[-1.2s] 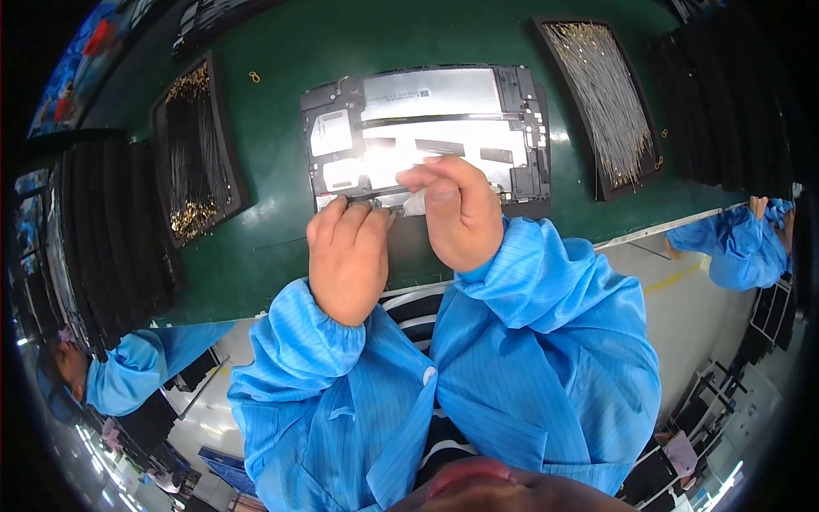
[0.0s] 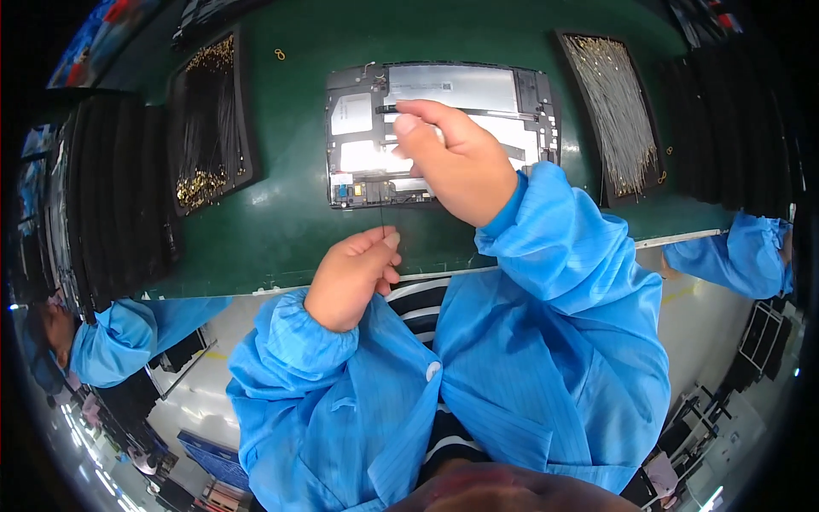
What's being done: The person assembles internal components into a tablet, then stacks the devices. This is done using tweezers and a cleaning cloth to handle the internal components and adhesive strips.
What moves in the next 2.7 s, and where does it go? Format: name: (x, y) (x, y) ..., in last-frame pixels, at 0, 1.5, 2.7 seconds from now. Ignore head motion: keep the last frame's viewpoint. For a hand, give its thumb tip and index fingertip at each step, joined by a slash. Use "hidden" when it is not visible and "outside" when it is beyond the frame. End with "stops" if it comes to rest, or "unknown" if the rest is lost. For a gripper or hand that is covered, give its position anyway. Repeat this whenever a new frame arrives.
thin black coaxial cable: (381, 212) (398, 171) (398, 171)
thin gray coaxial cable: hidden (595, 175) (516, 181)
left hand: (393, 239)/(400, 235) (380, 217)/(382, 223) (476, 197)/(482, 182)
right hand: (414, 121)/(406, 107) (597, 217)/(608, 212) (593, 167)/(564, 152)

